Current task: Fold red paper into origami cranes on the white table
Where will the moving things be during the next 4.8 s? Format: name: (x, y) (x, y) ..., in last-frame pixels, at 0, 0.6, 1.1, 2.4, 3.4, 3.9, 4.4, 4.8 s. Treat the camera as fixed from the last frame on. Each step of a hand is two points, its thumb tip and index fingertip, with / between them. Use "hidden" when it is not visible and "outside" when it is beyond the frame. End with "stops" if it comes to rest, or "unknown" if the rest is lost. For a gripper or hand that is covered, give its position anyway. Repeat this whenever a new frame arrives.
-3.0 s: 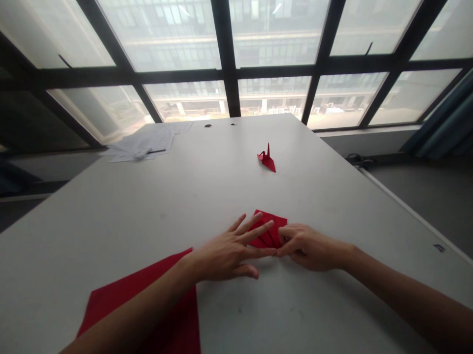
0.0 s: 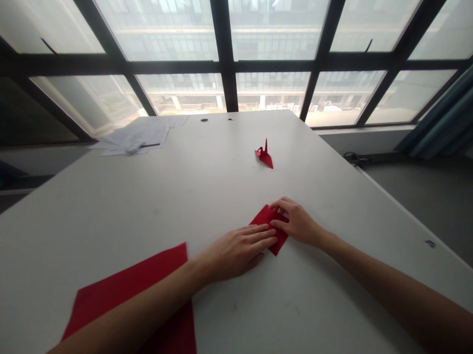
partly folded red origami paper: (271, 228) (272, 228) (273, 229) (263, 234) (265, 241) (267, 242) stops
left hand: (264, 254)/(283, 246) (264, 254)/(283, 248) (268, 264)/(282, 244) (263, 228)/(262, 228) (264, 227)/(267, 226) (263, 227)/(268, 216) (263, 229)/(271, 220) (266, 232)/(267, 213)
right hand: (274, 220)/(269, 211) (284, 204)/(282, 188) (280, 222)/(278, 214) (267, 224)/(267, 221) (268, 228)/(266, 228) (271, 227)/(269, 226) (272, 223)/(272, 224) (272, 221)/(272, 223)

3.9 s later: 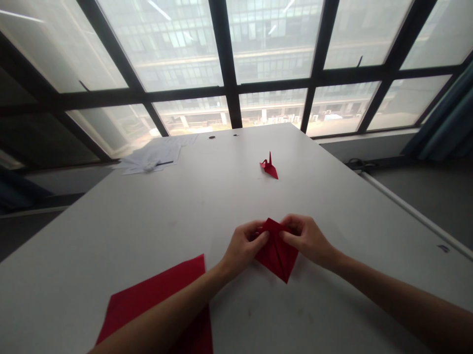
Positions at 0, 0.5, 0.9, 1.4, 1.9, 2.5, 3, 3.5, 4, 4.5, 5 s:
partly folded red origami paper: (277, 249) (280, 250) (280, 247) (279, 244) (278, 244) (278, 243) (279, 243) (277, 243) (277, 243) (275, 247) (275, 259)
left hand: (273, 233)/(276, 224) (272, 236)/(280, 227) (276, 238)/(276, 220) (274, 235)/(274, 230) (271, 231)/(274, 231) (271, 232)/(273, 234) (269, 231)/(271, 233) (268, 229)/(272, 232) (267, 229)/(271, 232) (271, 230)/(272, 236) (275, 237)/(272, 246)
right hand: (280, 234)/(278, 234) (281, 230)/(281, 231) (281, 228)/(281, 231) (279, 228)/(281, 233) (281, 228)/(280, 230) (281, 228)/(281, 231) (285, 220)/(285, 233) (281, 227)/(280, 232) (282, 227)/(280, 232) (280, 228)/(278, 237) (276, 239)/(279, 250)

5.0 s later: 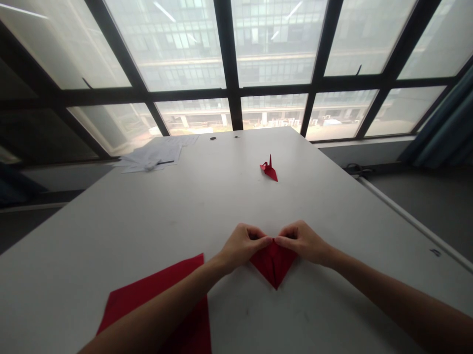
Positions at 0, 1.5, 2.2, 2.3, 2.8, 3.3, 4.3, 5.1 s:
partly folded red origami paper: (273, 260) (276, 243) (279, 240) (277, 244) (277, 246) (279, 245) (271, 239) (270, 231)
left hand: (274, 238)/(271, 247) (266, 227)/(268, 221) (272, 233)/(276, 226) (272, 235)/(274, 225) (269, 236)/(271, 234) (274, 235)/(273, 226) (264, 221)/(267, 230) (262, 224)/(262, 219)
right hand: (275, 240)/(278, 251) (279, 234)/(279, 233) (281, 228)/(280, 226) (279, 231)/(279, 229) (276, 238)/(276, 234) (280, 235)/(277, 231) (278, 228)/(282, 210) (279, 232)/(276, 224)

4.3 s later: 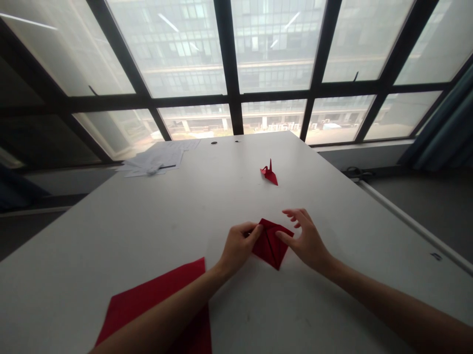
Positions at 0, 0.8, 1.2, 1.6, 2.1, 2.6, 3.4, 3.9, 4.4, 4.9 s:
partly folded red origami paper: (272, 243) (271, 235) (276, 233) (274, 236) (272, 237) (270, 239) (273, 246) (273, 247) (274, 245) (276, 240)
left hand: (264, 225)/(268, 233) (263, 227)/(262, 223) (261, 240)/(265, 224) (269, 248)/(273, 244) (268, 246)/(273, 250) (264, 244)/(267, 244) (262, 247)/(266, 249) (260, 251)/(266, 252) (265, 250)/(271, 247) (278, 262)/(282, 254)
right hand: (279, 231)/(282, 214) (280, 236)/(276, 228) (288, 227)/(284, 213) (287, 232)/(280, 230) (284, 233)/(278, 228) (279, 245)/(274, 217) (288, 252)/(273, 246) (281, 264)/(281, 259) (283, 254)/(290, 263) (285, 237)/(285, 244)

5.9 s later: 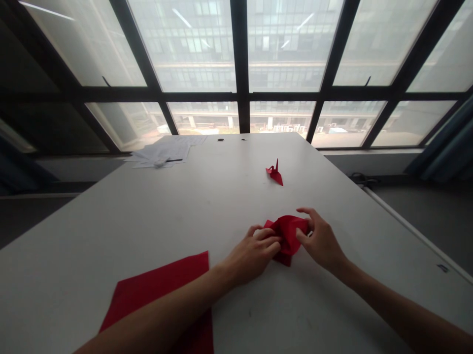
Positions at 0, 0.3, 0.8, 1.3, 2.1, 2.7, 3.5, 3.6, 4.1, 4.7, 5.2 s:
left hand: (275, 252)/(281, 253) (274, 250)/(282, 251) (279, 252)/(285, 251) (281, 255)/(285, 253) (275, 253)/(280, 256) (274, 242)/(274, 247) (272, 243)/(271, 244) (271, 242)/(270, 244) (273, 242)/(273, 244) (274, 241)/(275, 242) (272, 241)/(278, 225)
right hand: (299, 230)/(296, 212) (297, 231)/(294, 214) (289, 245)/(292, 211) (293, 245)/(294, 209) (300, 247)/(293, 241) (298, 236)/(298, 239) (296, 231)/(298, 236) (295, 234)/(298, 237) (293, 243)/(283, 249) (295, 220)/(293, 212) (295, 226)/(293, 228)

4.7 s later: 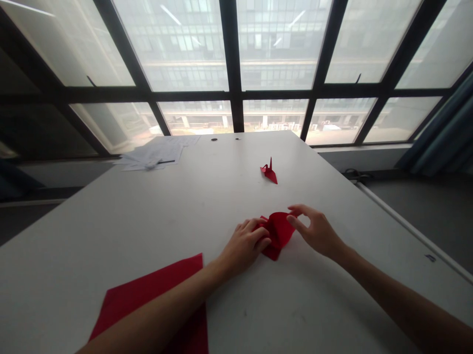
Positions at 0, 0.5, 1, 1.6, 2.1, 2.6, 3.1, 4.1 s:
partly folded red origami paper: (278, 234) (280, 239) (281, 242) (277, 257) (272, 245) (271, 247) (270, 253) (271, 252)
left hand: (269, 240)/(270, 240) (267, 240)/(273, 224) (268, 236)/(275, 232) (272, 240)/(280, 232) (265, 231)/(268, 220) (266, 230)/(269, 220) (272, 233)/(268, 235) (252, 212)/(255, 221)
right hand: (289, 219)/(287, 210) (290, 224)/(288, 226) (287, 220)/(283, 223) (279, 227)/(278, 233) (290, 212)/(276, 216) (274, 238)/(269, 230) (272, 243)/(272, 245) (276, 230)/(269, 234)

